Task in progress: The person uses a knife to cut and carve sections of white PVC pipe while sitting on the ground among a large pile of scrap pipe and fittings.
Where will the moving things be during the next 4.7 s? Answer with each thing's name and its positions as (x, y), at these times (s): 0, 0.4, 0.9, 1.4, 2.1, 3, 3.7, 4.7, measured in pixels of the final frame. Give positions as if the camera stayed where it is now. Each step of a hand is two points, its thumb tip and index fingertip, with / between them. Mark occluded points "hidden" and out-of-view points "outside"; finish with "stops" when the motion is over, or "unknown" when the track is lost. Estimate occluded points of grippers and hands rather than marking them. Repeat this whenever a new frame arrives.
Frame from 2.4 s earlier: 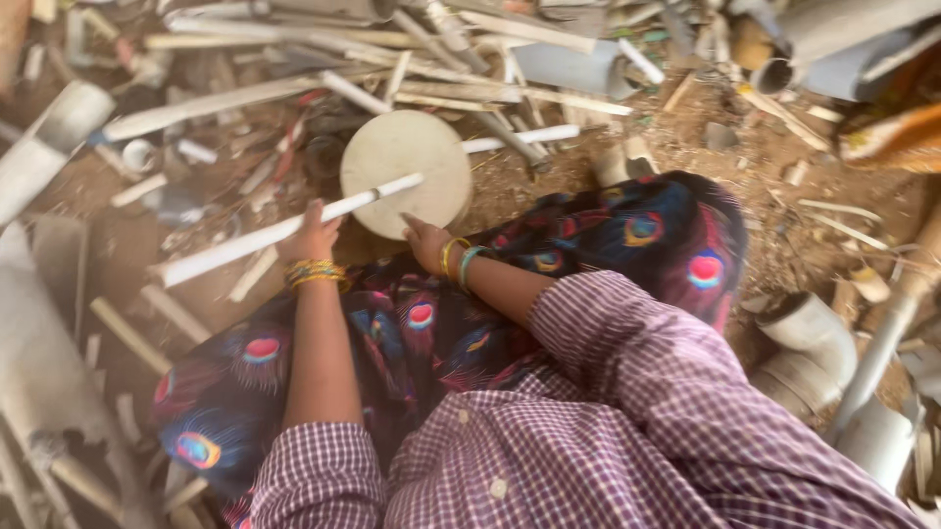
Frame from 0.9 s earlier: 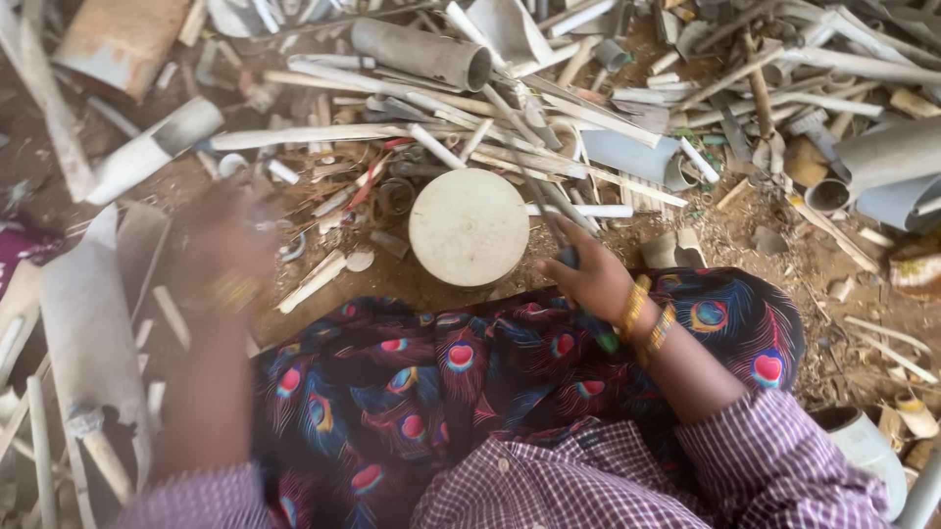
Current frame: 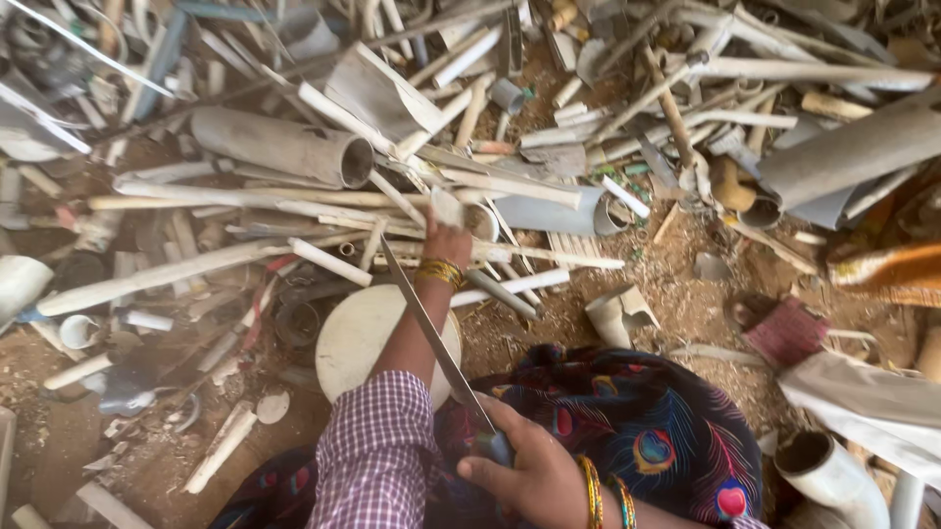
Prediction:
long knife with green handle: (438, 350) (417, 346) (412, 417) (372, 440) (420, 432) (401, 448) (401, 351) (462, 389)
curved grey-white PVC fragment: (445, 209) (357, 268) (317, 409) (320, 423) (355, 435) (345, 488) (353, 390) (381, 476)
left hand: (463, 233)/(461, 242) (381, 274)/(369, 269) (273, 458)/(279, 407) (298, 468)/(300, 415) (339, 465)/(357, 438) (319, 525)/(341, 478) (288, 423)/(298, 398) (374, 524)/(367, 473)
right hand: (466, 471)/(466, 399) (439, 461)/(446, 392) (428, 466)/(425, 416) (426, 499)/(421, 471) (449, 497)/(442, 465) outside/(444, 492) (472, 438)/(459, 426) (483, 419)/(485, 423)

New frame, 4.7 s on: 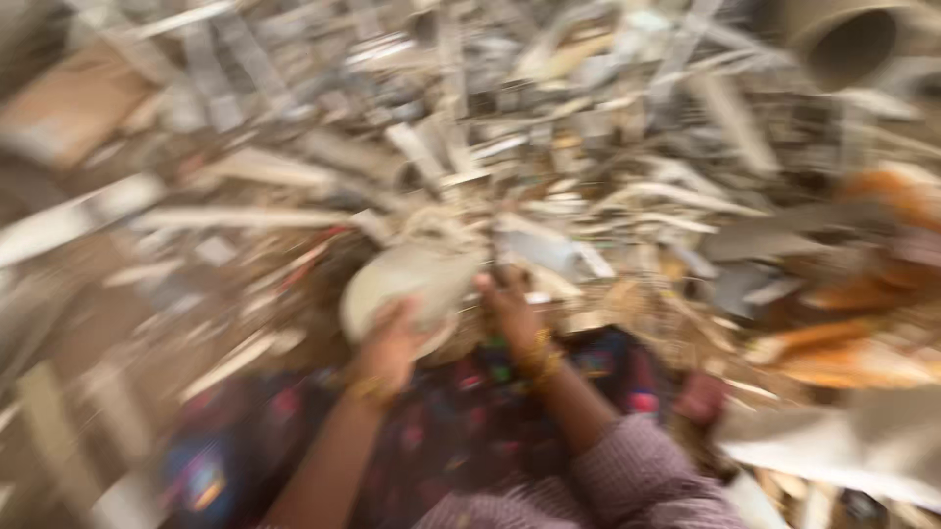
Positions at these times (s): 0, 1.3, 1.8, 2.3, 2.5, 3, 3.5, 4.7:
long knife with green handle: (493, 250) (418, 263) (442, 273) (436, 261) (411, 281) (441, 252) (425, 286) (486, 213)
curved grey-white PVC fragment: (429, 282) (410, 247) (397, 257) (401, 253) (393, 251) (400, 253) (403, 257) (459, 321)
left hand: (417, 306)/(417, 284) (402, 269)/(416, 264) (388, 268)/(393, 269) (395, 266)/(402, 275) (390, 263)/(397, 274) (388, 272)/(391, 280) (388, 269)/(399, 266) (442, 332)/(444, 324)
right hand: (500, 270)/(495, 281) (451, 296)/(455, 310) (460, 304)/(458, 314) (450, 281)/(450, 307) (447, 289)/(444, 312) (454, 295)/(454, 320) (452, 302)/(454, 323) (488, 290)/(498, 290)

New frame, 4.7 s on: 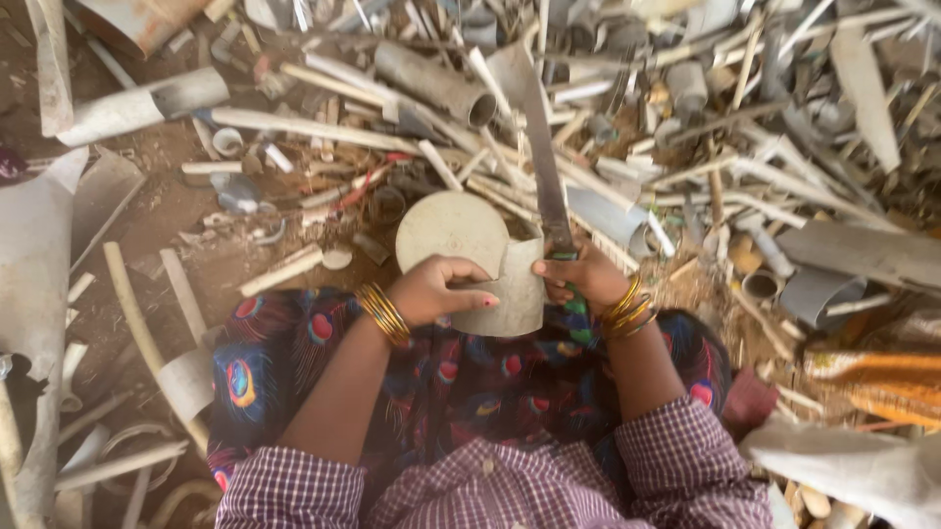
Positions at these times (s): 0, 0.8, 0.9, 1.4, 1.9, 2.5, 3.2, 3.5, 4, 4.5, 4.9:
long knife with green handle: (547, 179) (483, 214) (477, 210) (552, 194) (503, 224) (520, 199) (489, 211) (491, 220) (491, 232) (508, 198) (527, 202)
curved grey-white PVC fragment: (503, 294) (460, 208) (463, 208) (501, 241) (477, 225) (482, 228) (478, 227) (473, 225) (470, 226) (465, 226) (462, 225)
left hand: (484, 303)/(487, 294) (447, 231)/(450, 229) (448, 232)/(449, 230) (488, 270)/(491, 261) (472, 251)/(476, 238) (475, 260)/(479, 252) (474, 253)/(478, 245) (471, 251)/(476, 241) (467, 250)/(470, 241) (460, 247)/(466, 236) (458, 245)/(464, 233)
right hand: (538, 264)/(549, 265) (507, 261)/(505, 293) (508, 261)/(508, 288) (519, 258)/(535, 275) (511, 261)/(510, 283) (534, 245)/(518, 280) (515, 260)/(505, 288) (513, 256)/(505, 290) (506, 260)/(502, 289) (522, 245)/(515, 284) (534, 255)/(523, 267)

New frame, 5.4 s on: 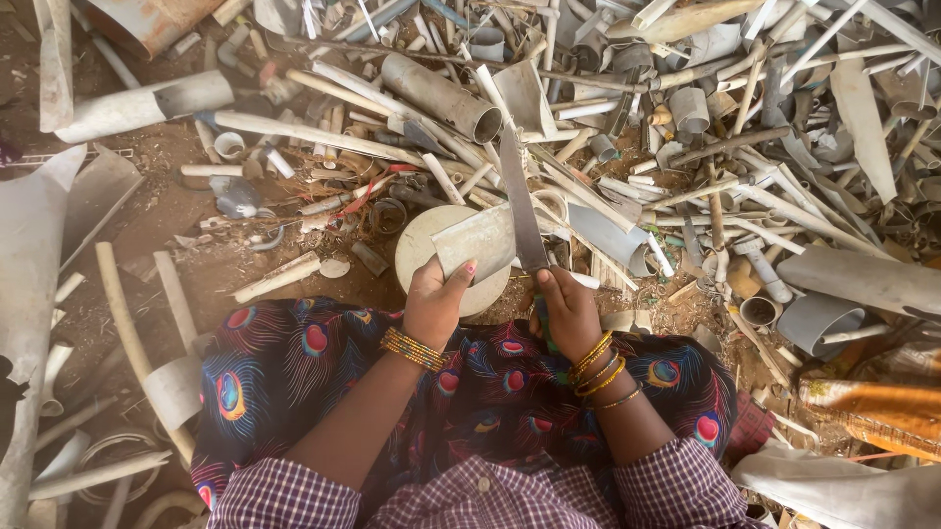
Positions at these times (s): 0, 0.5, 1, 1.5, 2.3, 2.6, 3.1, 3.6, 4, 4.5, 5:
long knife with green handle: (522, 209) (533, 208) (518, 215) (486, 236) (466, 246) (465, 248) (536, 206) (592, 215) (505, 275) (449, 273) (448, 275)
curved grey-white PVC fragment: (475, 244) (479, 243) (474, 248) (467, 247) (465, 244) (465, 247) (479, 247) (498, 268) (477, 270) (449, 244) (443, 241)
left hand: (470, 263)/(477, 252) (472, 264)/(479, 253) (474, 268)/(478, 259) (460, 254)/(469, 264) (440, 249)/(458, 246) (440, 250)/(457, 245) (451, 245)/(465, 245) (472, 256)/(457, 272) (435, 237)/(451, 224) (380, 221)/(431, 201) (372, 219)/(427, 202)
right hand: (543, 272)/(529, 286) (550, 269)/(532, 288) (528, 279)/(514, 298) (510, 300)/(513, 295) (498, 292)/(504, 294) (496, 291)/(502, 292) (536, 270)/(533, 262) (533, 290)/(538, 289) (487, 322)/(497, 310) (487, 321)/(482, 299) (491, 339)/(488, 336)

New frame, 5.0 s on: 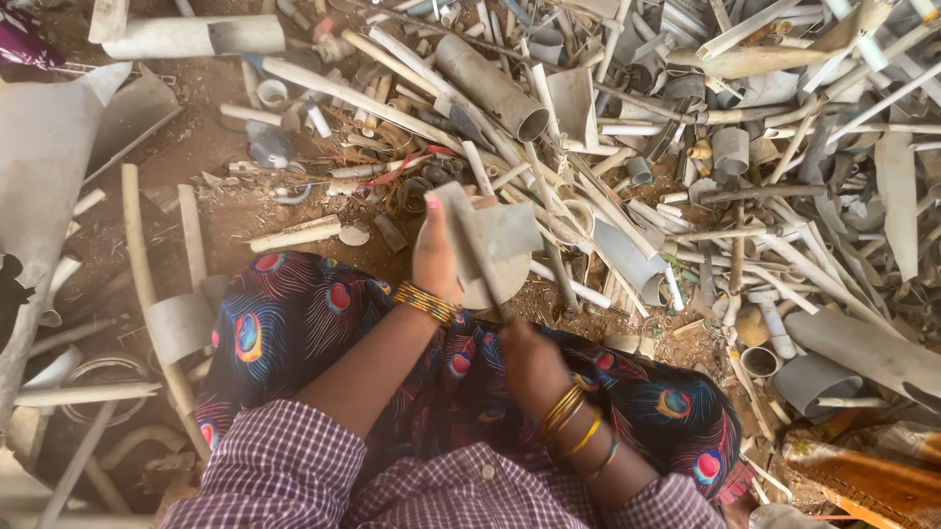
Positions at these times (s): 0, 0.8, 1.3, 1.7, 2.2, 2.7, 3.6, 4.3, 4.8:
long knife with green handle: (479, 267) (511, 285) (513, 271) (474, 270) (474, 270) (484, 276) (482, 285) (500, 282) (477, 278)
curved grey-white PVC fragment: (487, 232) (468, 218) (478, 237) (488, 237) (487, 216) (480, 212) (474, 210) (477, 211) (482, 217)
left hand: (424, 197)/(477, 191) (403, 187)/(451, 178) (425, 199)/(468, 195) (435, 195)/(476, 199) (428, 180)/(476, 176) (423, 172)/(468, 168) (410, 176)/(460, 172) (411, 175)/(462, 171) (421, 180)/(467, 177)
right hand: (511, 338)/(508, 334) (535, 359)/(528, 339) (531, 335)/(537, 341) (503, 332)/(501, 334) (505, 334)/(501, 339) (515, 337)/(503, 336) (518, 358)/(514, 345) (527, 350)/(530, 342) (516, 347)/(509, 352)

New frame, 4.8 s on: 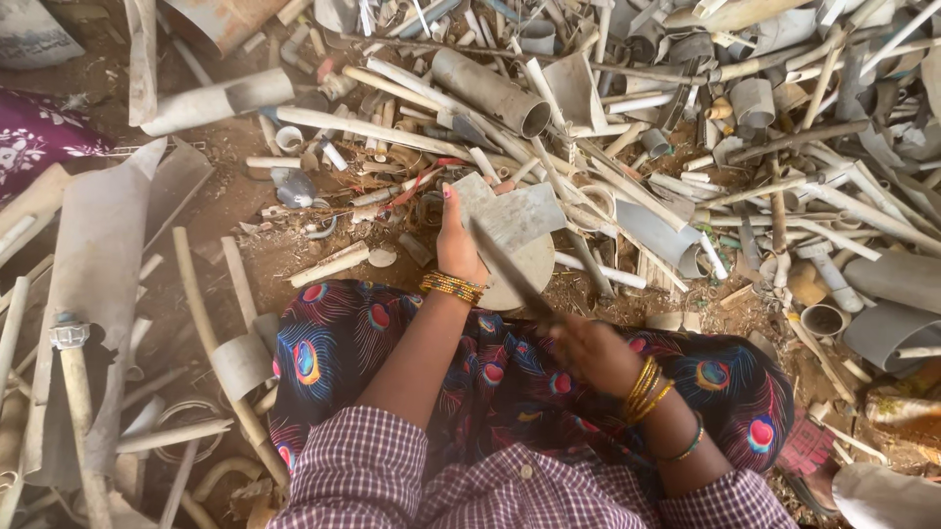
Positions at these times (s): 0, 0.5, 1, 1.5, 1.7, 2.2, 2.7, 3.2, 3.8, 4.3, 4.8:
long knife with green handle: (512, 275) (516, 293) (515, 281) (511, 273) (518, 265) (517, 259) (516, 269) (507, 277) (529, 258) (526, 250) (516, 253)
curved grey-white PVC fragment: (507, 215) (485, 209) (494, 211) (521, 230) (524, 234) (539, 244) (521, 229) (504, 218) (514, 233) (514, 233) (503, 233)
left hand: (444, 190)/(487, 179) (419, 188)/(465, 176) (427, 191)/(473, 179) (448, 197)/(507, 194) (454, 199)/(518, 199) (471, 205)/(508, 203) (448, 195)/(518, 197) (430, 191)/(488, 185) (450, 198)/(506, 198) (454, 198)/(507, 199) (437, 198)/(494, 197)
right hand: (559, 336)/(554, 342) (560, 346)/(558, 352) (565, 340)/(559, 327) (547, 327)/(554, 337) (552, 322)/(554, 321) (548, 319)/(556, 318) (555, 335)/(555, 325) (551, 337)/(550, 335) (558, 319)/(564, 323) (555, 314)/(558, 320) (548, 313)/(551, 310)

